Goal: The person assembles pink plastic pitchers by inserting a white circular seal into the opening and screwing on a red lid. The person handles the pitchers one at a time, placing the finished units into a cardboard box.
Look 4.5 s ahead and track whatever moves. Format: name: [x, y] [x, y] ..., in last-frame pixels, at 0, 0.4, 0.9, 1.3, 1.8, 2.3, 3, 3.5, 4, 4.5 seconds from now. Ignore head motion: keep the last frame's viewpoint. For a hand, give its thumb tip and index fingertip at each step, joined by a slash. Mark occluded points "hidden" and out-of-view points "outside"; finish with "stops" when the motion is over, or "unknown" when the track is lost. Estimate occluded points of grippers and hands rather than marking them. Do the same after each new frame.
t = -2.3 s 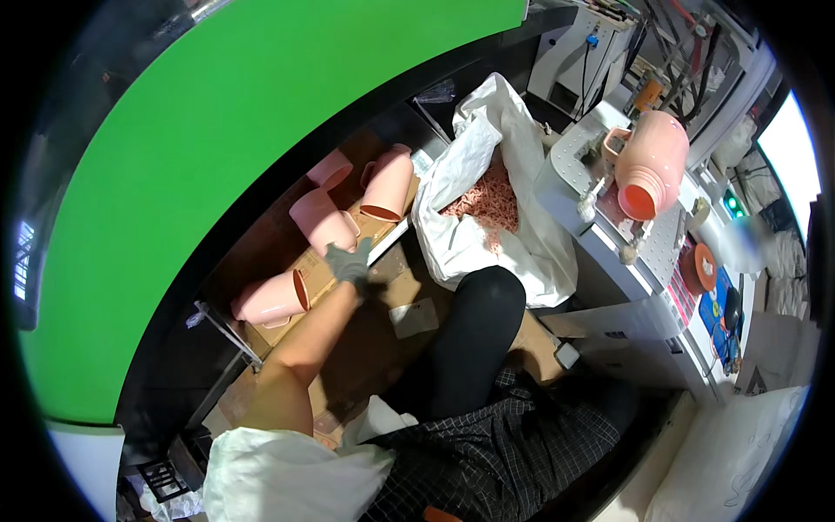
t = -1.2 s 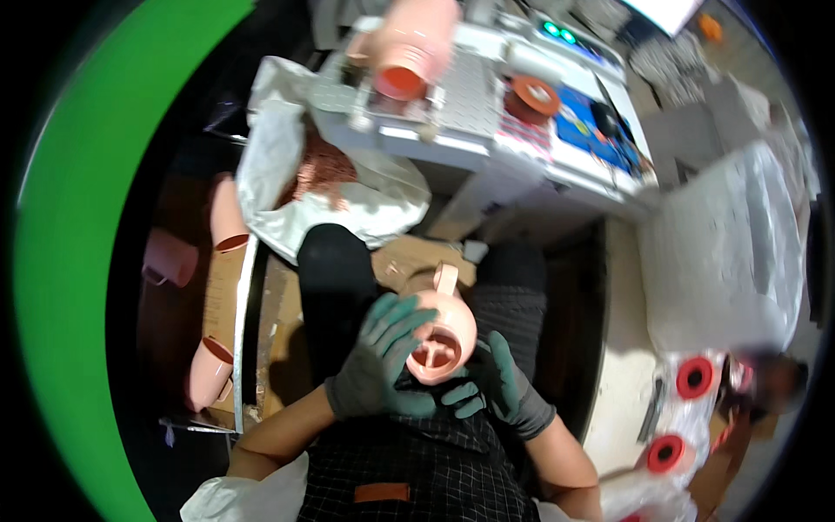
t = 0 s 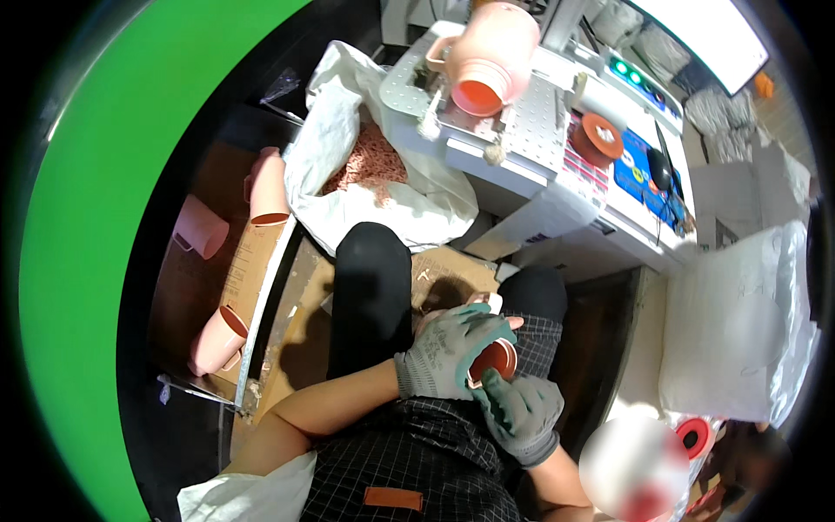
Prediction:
pink plastic pitcher: [472, 342] [447, 356] [486, 352] [513, 357] [509, 348] [498, 350] [491, 363] [483, 376] [490, 370] [490, 370]
white circular seal: hidden hidden hidden hidden [505, 389] [486, 390] [476, 387] hidden hidden hidden
strip of barcode labels: [548, 213] [548, 213] [548, 213] [548, 213] [548, 213] [548, 213] [548, 213] [548, 213] [571, 222] [569, 217]
left hand: [492, 381]/[517, 321] [474, 399]/[485, 360] [484, 364]/[519, 309] [504, 382]/[547, 315] [489, 398]/[497, 377] [486, 398]/[487, 371] [492, 361]/[492, 345] [523, 361]/[554, 335] [537, 276]/[546, 260] [552, 288]/[562, 273]
right hand: [486, 392]/[488, 373] [494, 299]/[526, 255] [619, 413]/[625, 410] [636, 414]/[636, 413] [506, 395]/[519, 374] [481, 402]/[499, 382] [468, 391]/[490, 379] [480, 412]/[498, 399] [576, 305]/[593, 277] [564, 301]/[558, 281]

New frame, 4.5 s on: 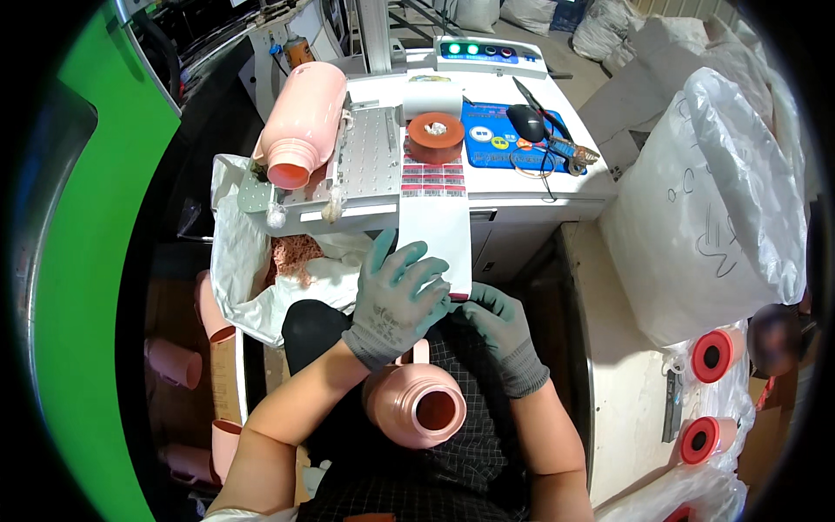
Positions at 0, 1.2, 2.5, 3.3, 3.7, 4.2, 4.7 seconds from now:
pink plastic pitcher: [415, 402] [374, 394] [379, 142] [290, 118] [305, 121] stops
pink plastic pitcher: [303, 123] [303, 123] [274, 389] [358, 405] [361, 380] [378, 391] [340, 361]
left hand: [441, 305]/[440, 287] [311, 390]/[311, 400] [294, 473]/[307, 482] [327, 400]/[323, 349] [329, 336]/[344, 300] [359, 361]/[370, 310] [277, 317]/[286, 292]
right hand: [466, 309]/[453, 292] [419, 460]/[430, 411] [377, 235]/[362, 164] [266, 241]/[243, 199] [665, 514]/[677, 519] outside [531, 375]/[534, 364]

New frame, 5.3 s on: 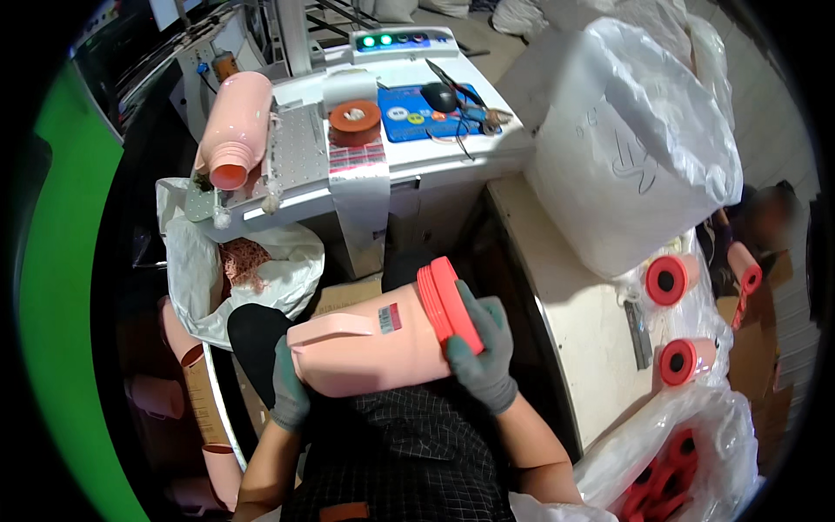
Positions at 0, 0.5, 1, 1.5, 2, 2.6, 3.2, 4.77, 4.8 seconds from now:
pink plastic pitcher: [365, 347] [373, 363] [374, 353] [369, 350] [502, 374] hidden hidden hidden hidden
pink plastic pitcher: [180, 334] [180, 334] [180, 334] [180, 334] [180, 334] [180, 334] [175, 346] [352, 374] [348, 375]
red screw lid: [450, 307] [447, 341] [469, 335] [471, 315] hidden hidden hidden hidden hidden
left hand: [296, 342]/[308, 332] [323, 356]/[335, 346] [302, 343]/[299, 352] [282, 364]/[279, 341] [421, 444]/[433, 385] [211, 333]/[208, 344] [170, 372]/[174, 366] [424, 403]/[413, 339] [417, 403]/[402, 337]
right hand: [447, 337]/[460, 291] [453, 396]/[452, 334] [479, 373]/[471, 325] [485, 329]/[464, 313] [581, 340]/[563, 331] [596, 298]/[581, 299] [407, 284]/[403, 281] [415, 402]/[417, 391] [412, 402]/[411, 391]

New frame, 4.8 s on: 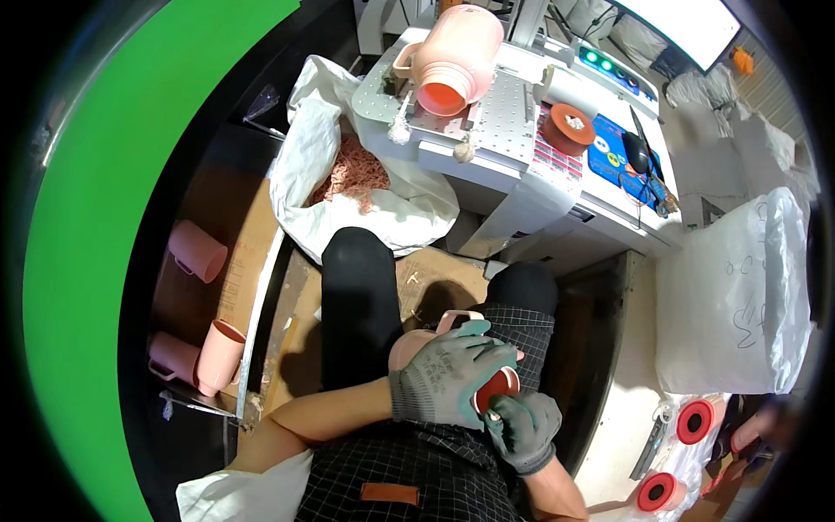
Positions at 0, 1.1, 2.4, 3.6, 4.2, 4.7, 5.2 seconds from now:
pink plastic pitcher: [444, 358] [468, 360] [479, 351] [476, 369] [492, 370] stops
white circular seal: hidden [659, 419] [473, 389] hidden hidden hidden hidden
strip of barcode labels: [538, 198] [538, 198] [538, 198] [538, 198] [535, 223] [539, 219] [531, 224]
left hand: [493, 415]/[523, 352] [457, 370]/[480, 309] [463, 385]/[474, 361] [512, 277]/[508, 232] [515, 267]/[526, 249] [538, 293]/[549, 272] [401, 265]/[390, 265]
right hand: [485, 411]/[495, 402] [658, 418]/[659, 424] [462, 401]/[486, 384] [491, 411]/[509, 395] [547, 296]/[548, 276] [545, 309]/[542, 285] [546, 318]/[544, 285]

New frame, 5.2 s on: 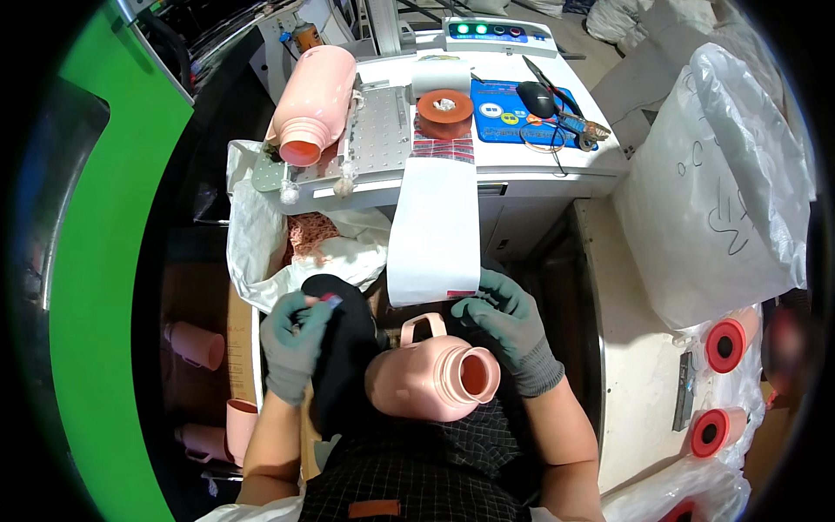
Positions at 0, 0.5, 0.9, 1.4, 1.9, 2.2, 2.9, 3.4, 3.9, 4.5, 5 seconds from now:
pink plastic pitcher: [313, 103] [313, 103] [313, 103] [313, 103] [313, 103] [313, 103] [301, 104] [312, 386] [341, 389] [369, 366] [377, 381]
pink plastic pitcher: [429, 377] [429, 377] [429, 377] [429, 391] [402, 378] [405, 382] [504, 241] [313, 113] [316, 96] [307, 106] [307, 106]
red screw lid: hidden hidden hidden hidden hidden hidden hidden hidden hidden outside [643, 521]
strip of barcode labels: [436, 222] [439, 217] [436, 222] [437, 204] stops
small barcode sticker: [329, 301] [293, 326] stops
small barcode sticker: [461, 295] [462, 296] [465, 303] [406, 338] [358, 365] [357, 370] [504, 174] hidden hidden hidden hidden
left hand: [325, 307]/[317, 310] [435, 303]/[434, 275] [444, 305]/[445, 298] [476, 438]/[478, 427] [347, 371]/[353, 372] [352, 372]/[349, 379] [315, 163]/[325, 139] [348, 389]/[305, 344] [350, 396]/[331, 339] [328, 325]/[333, 280] [328, 358]/[343, 313]
right hand: [474, 310]/[464, 278] [476, 310]/[469, 270] [486, 317]/[472, 274] [520, 398]/[492, 399] [453, 443]/[487, 373] [451, 446]/[484, 381] [582, 328]/[586, 265] [344, 186]/[350, 116] [315, 157]/[293, 113] [669, 478]/[684, 480] outside

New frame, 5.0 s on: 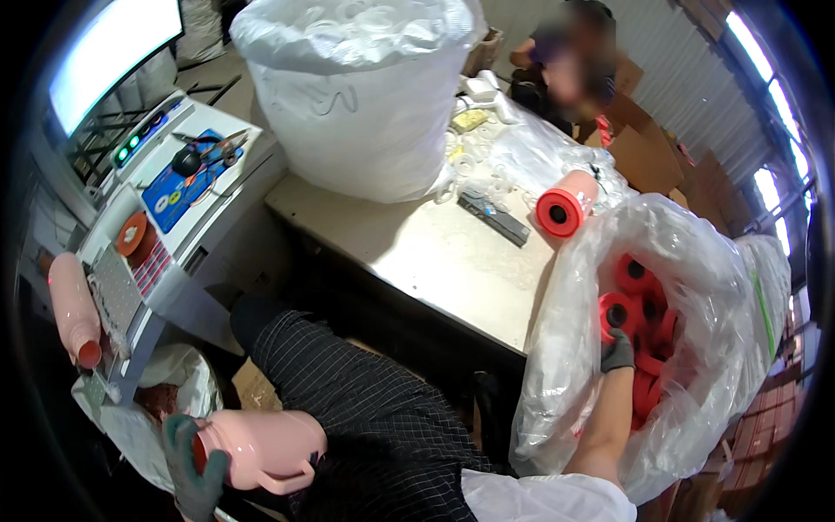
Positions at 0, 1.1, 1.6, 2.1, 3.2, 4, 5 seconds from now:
pink plastic pitcher: [261, 449] [252, 437] [274, 439] [261, 425] [540, 185] [493, 150] [493, 150]
red screw lid: [616, 315] [260, 389] [330, 374] [321, 365] [507, 242] [488, 168] [488, 168]
strip of barcode labels: [183, 300] [183, 300] [183, 300] [183, 300] [183, 300] [190, 291] [215, 305]
small barcode sticker: [314, 459] [257, 386] [287, 394] [290, 383] hidden hidden hidden
left hand: [218, 462]/[194, 425] [247, 456]/[255, 439] [237, 464]/[239, 455] [240, 454]/[233, 441] [298, 431]/[260, 405] [211, 323]/[184, 333] [280, 374]/[278, 377]
right hand: [614, 325]/[615, 336] [319, 416]/[289, 365] [341, 282]/[295, 297] [308, 295]/[286, 287] [533, 214]/[515, 209] [175, 246]/[179, 218] [151, 250]/[151, 214]

